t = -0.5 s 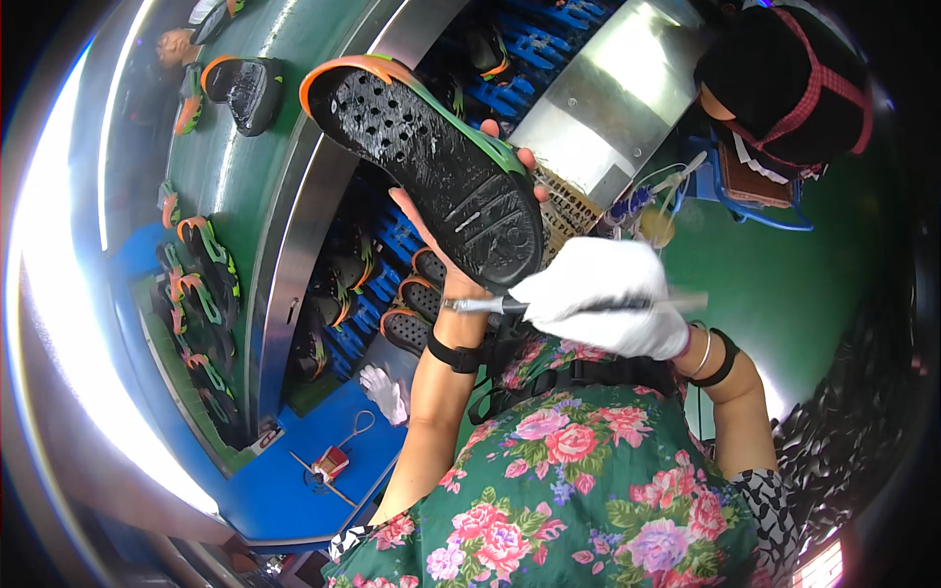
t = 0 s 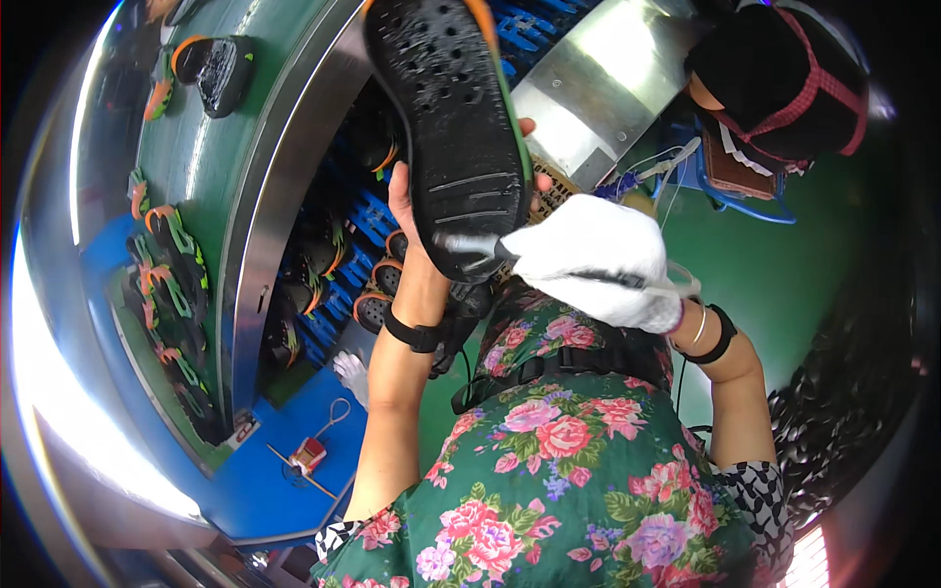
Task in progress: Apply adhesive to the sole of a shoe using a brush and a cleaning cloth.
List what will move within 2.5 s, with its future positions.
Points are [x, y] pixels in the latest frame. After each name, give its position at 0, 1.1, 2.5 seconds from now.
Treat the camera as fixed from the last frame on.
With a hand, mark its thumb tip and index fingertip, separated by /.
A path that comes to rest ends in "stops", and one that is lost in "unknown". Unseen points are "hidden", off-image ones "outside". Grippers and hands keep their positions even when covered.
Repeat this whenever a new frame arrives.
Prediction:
black shoe sole with orange and green rim: [448, 135] [519, 92] hidden
glue brush with feed tube: [529, 257] [588, 226] [584, 146]
left hand: [369, 163]/[491, 104] [453, 108]/[529, 96] unknown
right hand: [538, 283]/[528, 275] [604, 225]/[603, 216] [582, 154]/[572, 146]

